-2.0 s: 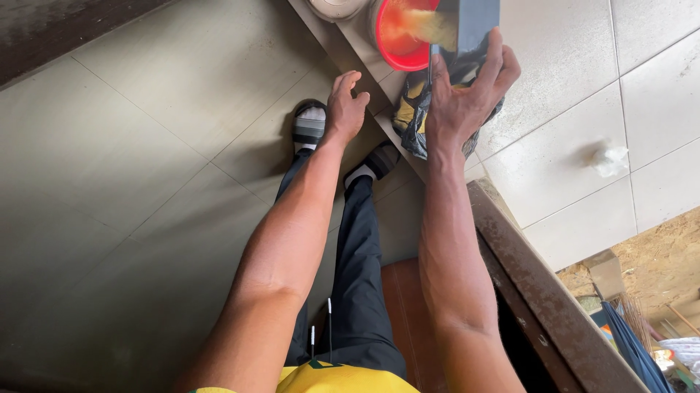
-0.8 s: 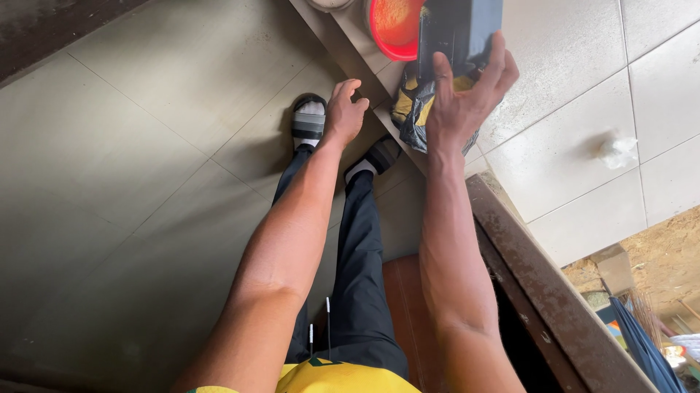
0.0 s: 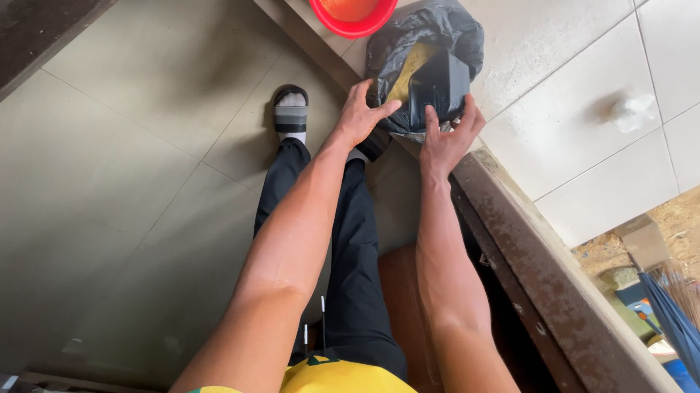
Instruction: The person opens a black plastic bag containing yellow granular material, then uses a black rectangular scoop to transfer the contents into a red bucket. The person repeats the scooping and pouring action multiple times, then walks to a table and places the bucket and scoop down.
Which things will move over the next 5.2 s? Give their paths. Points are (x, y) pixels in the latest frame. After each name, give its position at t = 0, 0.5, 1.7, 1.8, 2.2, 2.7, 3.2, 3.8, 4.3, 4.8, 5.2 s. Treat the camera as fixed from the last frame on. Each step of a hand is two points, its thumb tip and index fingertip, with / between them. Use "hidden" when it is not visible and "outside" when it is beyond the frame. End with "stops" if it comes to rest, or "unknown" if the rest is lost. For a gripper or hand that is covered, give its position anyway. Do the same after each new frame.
black rectangular plastic scoop: (440, 87) (424, 67) (431, 87) (438, 86) (456, 82) (461, 39) (474, 21) (484, 20) (482, 10) (463, 18) (485, 12)
black plastic bag of yellow granules: (421, 63) (410, 63) (417, 50) (418, 49) (438, 100) stops
left hand: (399, 104)/(370, 78) (381, 81)/(351, 58) (367, 74)/(363, 69) (368, 72)/(361, 66) (370, 71)/(361, 66) (372, 70)/(364, 63) (367, 77)/(360, 69) (365, 78)/(358, 73) (363, 80)/(356, 74) stops
right hand: (428, 107)/(469, 94) (401, 97)/(441, 71) (448, 106)/(454, 96) (455, 105)/(462, 96) (473, 104)/(476, 97) (464, 66)/(512, 51) (447, 49)/(516, 27) (451, 55)/(522, 36) (438, 46)/(515, 23) (425, 56)/(492, 29) (439, 47)/(513, 26)

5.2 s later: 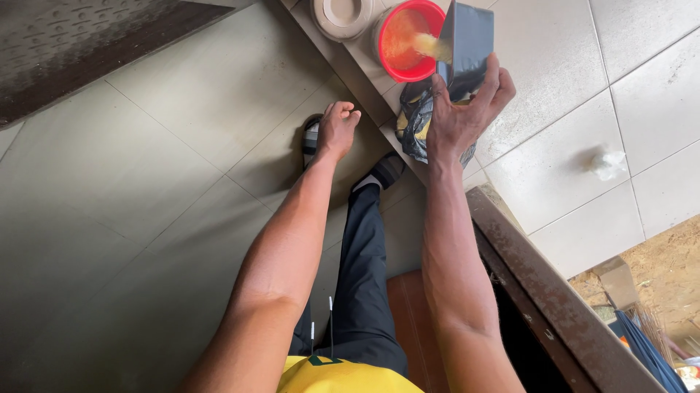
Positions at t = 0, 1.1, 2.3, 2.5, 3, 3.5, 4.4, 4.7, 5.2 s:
black rectangular plastic scoop: (466, 46) (448, 39) (441, 105) (438, 104) (441, 121) (454, 124) (487, 53) (503, 40) (494, 52)
black plastic bag of yellow granules: (424, 122) (424, 122) (495, 93) (508, 91) (518, 80) (527, 73) stops
left hand: (358, 112)/(351, 106) (359, 114)/(351, 107) (409, 108)/(390, 72) (407, 108)/(396, 75) (406, 106)/(403, 85) (399, 110)/(392, 92) (399, 110)/(392, 98) (398, 114)/(390, 103) (398, 115)/(391, 104)
right hand: (427, 76)/(491, 57) (415, 75)/(470, 47) (419, 131)/(467, 111) (414, 127)/(458, 108) (445, 140)/(457, 126) (464, 143)/(472, 133) (485, 66)/(522, 61) (485, 52)/(537, 42) (474, 67)/(526, 54)

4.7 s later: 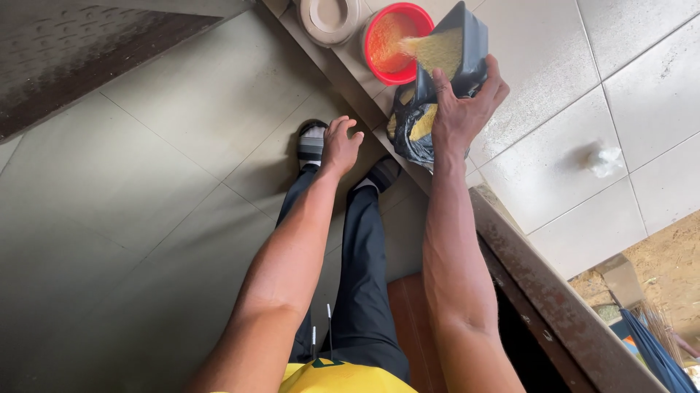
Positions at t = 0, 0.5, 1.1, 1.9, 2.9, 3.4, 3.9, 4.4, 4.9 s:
black rectangular plastic scoop: (452, 55) (443, 68) (440, 78) (429, 74) (419, 72) (437, 76) (438, 114) (400, 92) (407, 114)
black plastic bag of yellow granules: (421, 122) (421, 122) (421, 122) (421, 122) (421, 122) (421, 122) (421, 122) (405, 94) (410, 99)
left hand: (361, 133)/(353, 122) (361, 134)/(354, 122) (360, 135)/(353, 124) (358, 137)/(351, 125) (359, 134)/(352, 123) (357, 137)/(349, 126) (351, 142)/(343, 131) (357, 131)/(345, 112) (382, 144)/(371, 120)
right hand: (433, 70)/(489, 55) (423, 86)/(477, 69) (413, 99)/(470, 79) (396, 100)/(453, 74) (390, 101)/(441, 70) (413, 104)/(468, 81) (425, 136)/(463, 117) (395, 123)/(415, 88) (409, 131)/(425, 107)

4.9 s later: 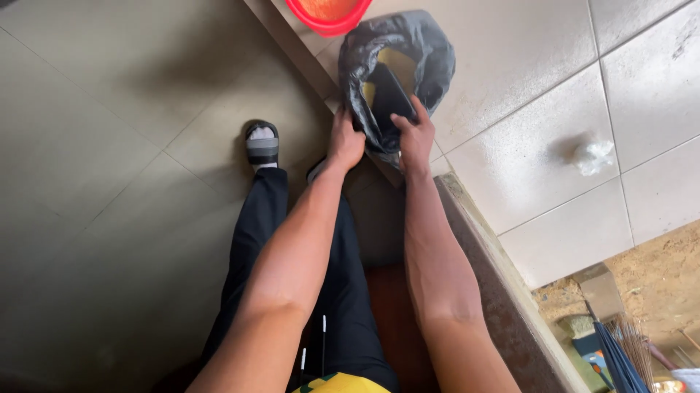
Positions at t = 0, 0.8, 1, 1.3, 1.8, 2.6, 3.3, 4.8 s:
black rectangular plastic scoop: (389, 96) (455, 107) (455, 105) (454, 93) (457, 99) (466, 70) hidden outside
red bucket: (328, 11) (328, 11) (328, 11) (328, 11) outside (285, 89) hidden outside
black plastic bag of yellow granules: (394, 74) (440, 71) (440, 71) (440, 71) (440, 71) (440, 71) (440, 71) hidden
left hand: (360, 127)/(350, 99) (374, 135)/(367, 118) (381, 110)/(369, 93) (388, 48)/(366, 39) (389, 13)/(388, 13) (249, 103)/(241, 98) outside outside
right hand: (390, 114)/(408, 90) (458, 134)/(458, 127) (459, 127)/(460, 124) (458, 121)/(464, 118) (460, 123)/(463, 117) (482, 104)/(487, 97) unknown

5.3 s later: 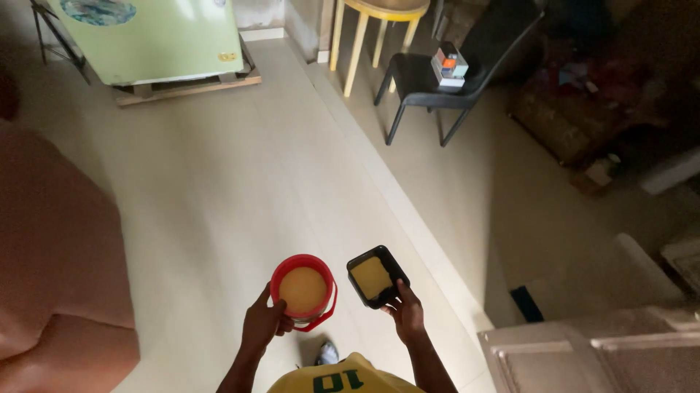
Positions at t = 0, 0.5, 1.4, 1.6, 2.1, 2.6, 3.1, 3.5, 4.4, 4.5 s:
black rectangular plastic scoop: (377, 276) (326, 136) (323, 66) (330, 54) (349, 19) (382, 22) outside outside outside outside
red bucket: (303, 289) (245, 138) (259, 41) (262, 31) (290, 7) outside outside outside outside outside
left hand: (283, 302)/(278, 281) (228, 148)/(222, 137) (241, 47)/(240, 43) (246, 37)/(243, 33) (274, 15)/(270, 8) outside outside outside outside outside
right hand: (401, 282)/(390, 280) (346, 137)/(338, 140) (338, 69)/(332, 76) (346, 57)/(340, 64) (365, 15)/(361, 27) (397, 23)/(393, 33) outside/(440, 2) outside outside outside

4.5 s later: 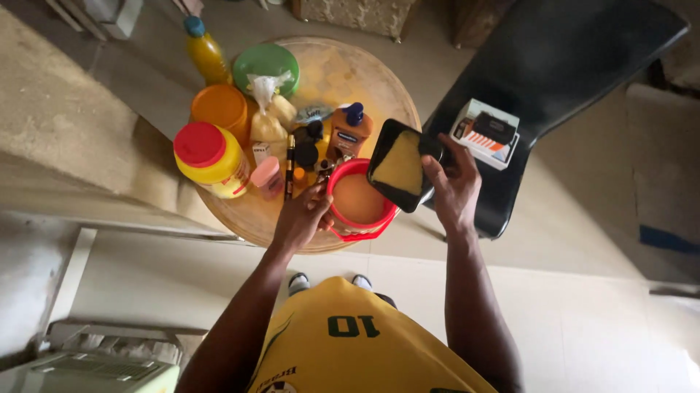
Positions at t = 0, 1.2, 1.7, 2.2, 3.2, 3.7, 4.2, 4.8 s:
black rectangular plastic scoop: (402, 165) (425, 167) (414, 161) (412, 163) (428, 204) (452, 299) outside outside
red bucket: (360, 199) (377, 191) (378, 188) (382, 185) (368, 183) (368, 183) (368, 183) hidden
left hand: (330, 198)/(327, 188) (357, 208)/(348, 170) (357, 205)/(352, 168) (358, 208)/(355, 173) (350, 229)/(357, 205) (384, 291)/(388, 265) outside/(460, 362) outside
right hand: (425, 159)/(440, 137) (416, 176)/(451, 143) (396, 188)/(435, 144) (397, 195)/(441, 147) (431, 229)/(472, 220) (479, 331)/(467, 321) outside outside

